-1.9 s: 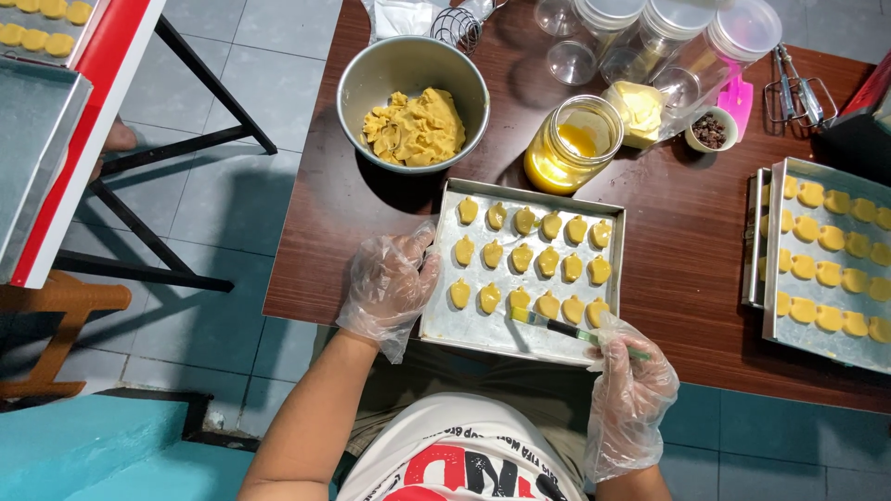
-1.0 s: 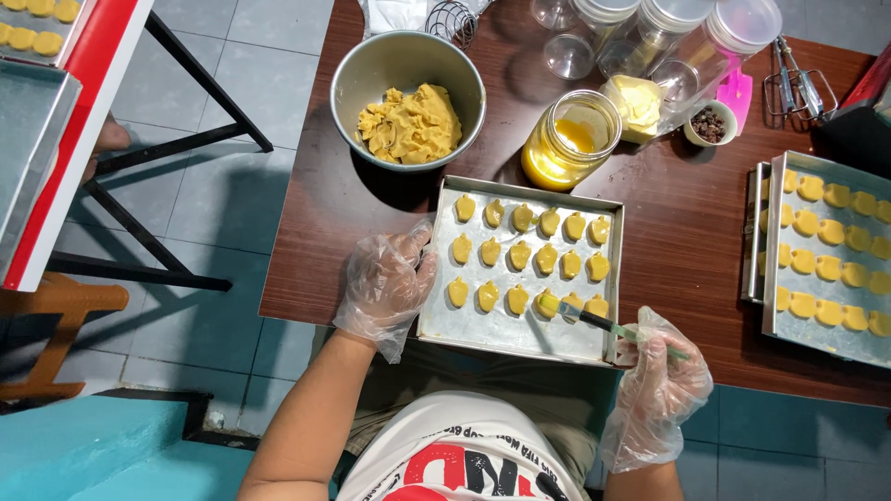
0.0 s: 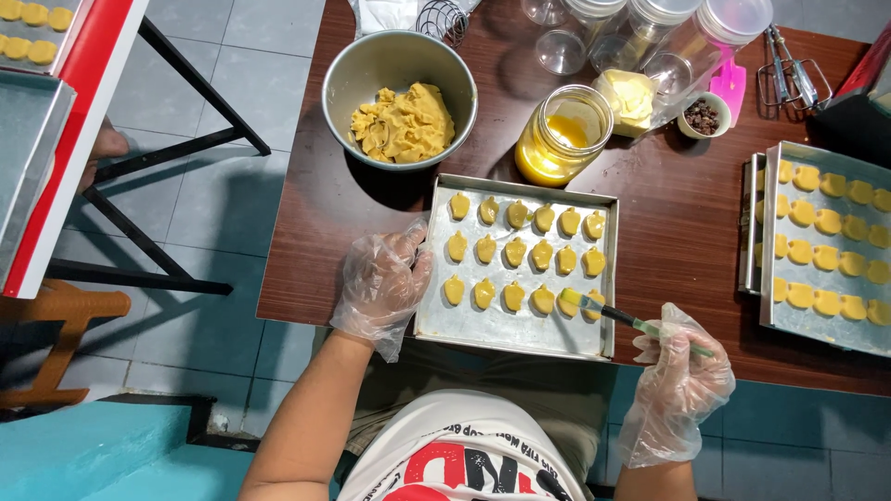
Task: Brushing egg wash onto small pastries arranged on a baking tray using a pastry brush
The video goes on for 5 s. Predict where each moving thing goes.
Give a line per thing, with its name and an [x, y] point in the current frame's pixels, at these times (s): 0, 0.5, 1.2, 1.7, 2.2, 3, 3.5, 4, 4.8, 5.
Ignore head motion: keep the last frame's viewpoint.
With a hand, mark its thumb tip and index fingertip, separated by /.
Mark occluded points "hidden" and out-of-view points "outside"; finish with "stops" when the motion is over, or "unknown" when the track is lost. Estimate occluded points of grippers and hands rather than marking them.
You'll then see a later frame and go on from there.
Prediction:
green-handled pastry brush: [635, 323] [611, 315] [620, 319] [626, 317] [597, 311] [621, 319] [602, 319] [637, 328] [617, 331] [641, 338]
right hand: [679, 331]/[665, 330] [650, 322]/[646, 320] [660, 327]/[649, 325] [667, 326]/[663, 321] [627, 316]/[631, 321] [662, 322]/[656, 326] [640, 326]/[635, 333] [683, 337]/[675, 323] [662, 339]/[656, 343] [686, 343]/[679, 347]

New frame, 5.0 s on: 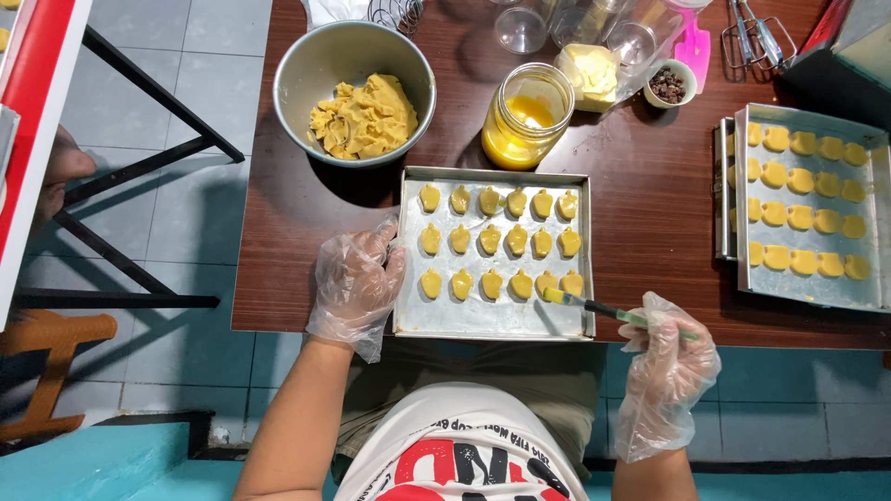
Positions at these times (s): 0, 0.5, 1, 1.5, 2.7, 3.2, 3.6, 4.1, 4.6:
green-handled pastry brush: [620, 315] [596, 297] [579, 289] [616, 297] [618, 306] [576, 295] [597, 309] [610, 303] [567, 291]
right hand: [664, 316]/[658, 321] [639, 301]/[634, 306] [618, 292]/[611, 295] [658, 298]/[651, 300] [664, 310]/[655, 297] [618, 299]/[611, 297] [633, 310]/[631, 310] [654, 304]/[646, 288] [609, 289]/[604, 292]

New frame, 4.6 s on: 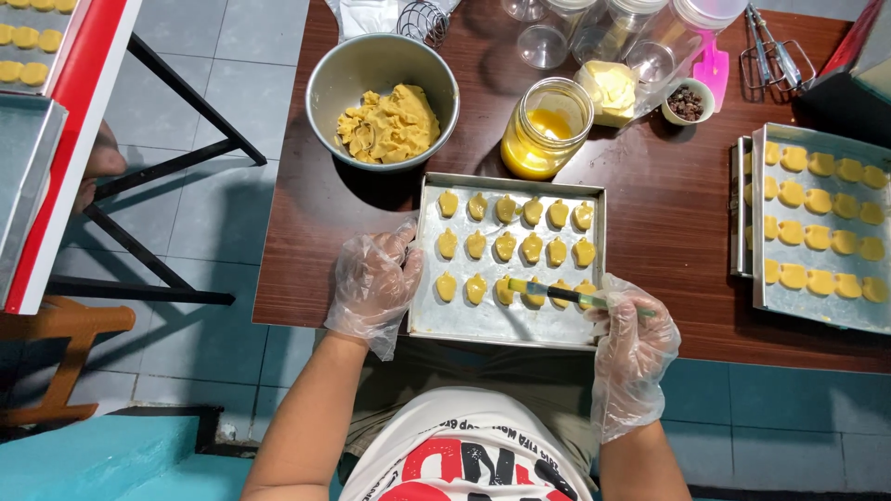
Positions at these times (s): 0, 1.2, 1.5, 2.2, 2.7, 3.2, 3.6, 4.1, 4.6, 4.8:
green-handled pastry brush: [581, 298] [590, 304] [616, 316] [655, 122] [576, 106] [577, 120] [592, 122] [612, 115] [644, 124] [697, 200]
right hand: [623, 297]/[618, 301] [630, 303]/[629, 306] [656, 317]/[652, 312] [701, 121]/[691, 114] [589, 76]/[584, 72] [603, 75]/[599, 72] [622, 86]/[618, 79] [618, 105]/[614, 90] [683, 118]/[681, 123] [768, 216]/[734, 188]

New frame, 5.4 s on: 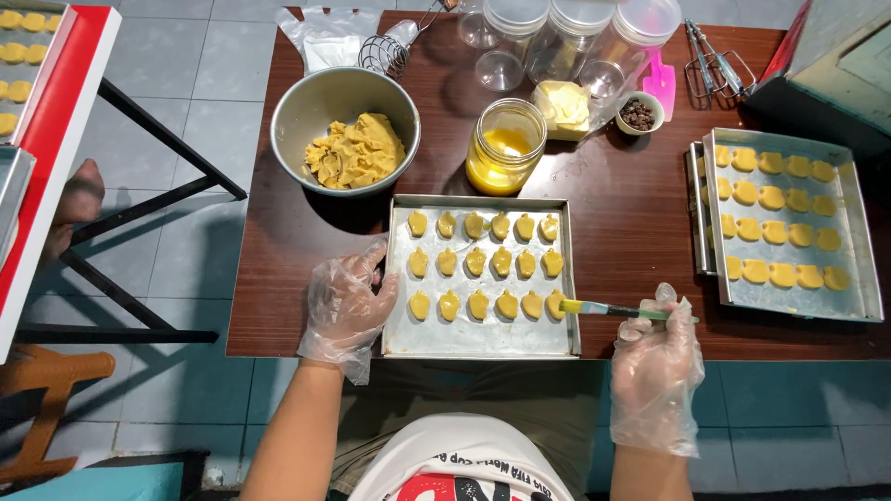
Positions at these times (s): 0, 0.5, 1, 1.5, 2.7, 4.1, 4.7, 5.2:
green-handled pastry brush: [629, 312] [615, 307] [598, 303] [621, 307] [592, 305] [591, 311] [634, 335] [598, 305]
right hand: [682, 306]/[666, 287] [663, 301]/[654, 290] [646, 295]/[633, 288] [672, 300]/[659, 292] [635, 300]/[625, 294] [635, 306]/[627, 301] [681, 333]/[675, 326] [645, 302]/[638, 296]

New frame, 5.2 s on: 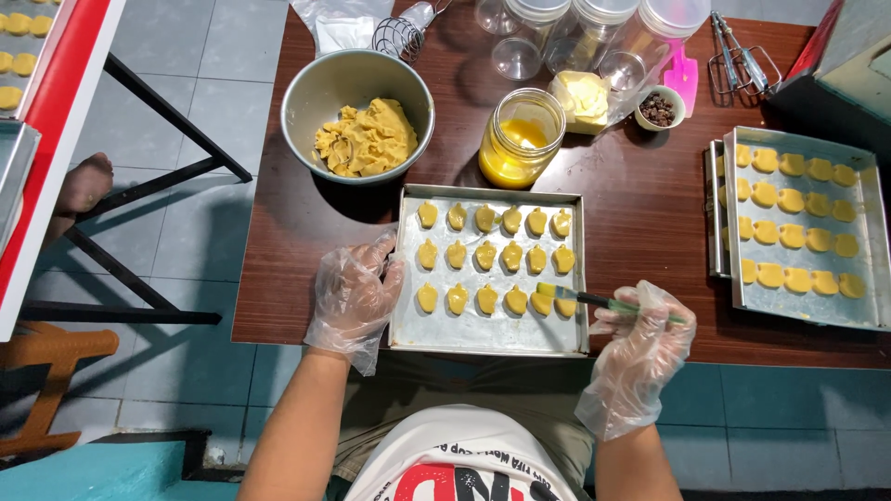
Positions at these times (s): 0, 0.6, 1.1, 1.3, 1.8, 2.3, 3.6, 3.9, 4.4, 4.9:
green-handled pastry brush: [611, 305] [628, 311] [630, 315] [609, 309] [610, 319] [636, 326] [625, 313] [605, 312] [640, 328] [612, 306]
right hand: [661, 303]/[653, 297] [676, 309]/[671, 304] [677, 315]/[679, 314] [654, 309]/[653, 307] [656, 322]/[653, 314] [683, 334]/[683, 325] [673, 315]/[672, 314] [647, 312]/[645, 311] [692, 332]/[692, 327] [654, 307]/[655, 304]

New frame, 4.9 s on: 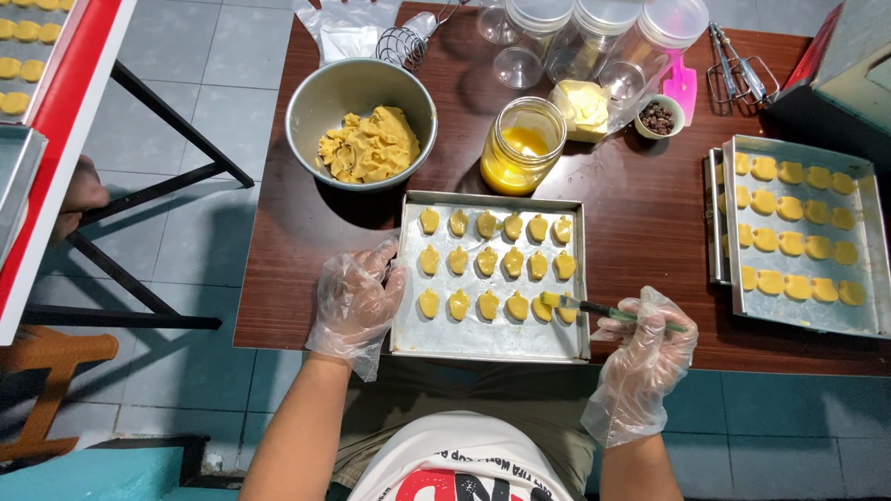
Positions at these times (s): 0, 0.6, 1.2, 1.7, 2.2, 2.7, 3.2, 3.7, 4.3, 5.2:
green-handled pastry brush: [613, 313] [616, 320] [634, 331] [602, 322] [629, 331] [616, 331] [607, 318] [625, 334] [630, 340] [553, 128]
right hand: [655, 314]/[655, 312] [655, 325]/[663, 322] [681, 335]/[682, 333] [644, 321]/[645, 325] [674, 338]/[678, 336] [659, 334]/[660, 331] [650, 313]/[650, 319] [672, 345]/[672, 341] [678, 341]/[664, 341] [552, 115]/[548, 92]

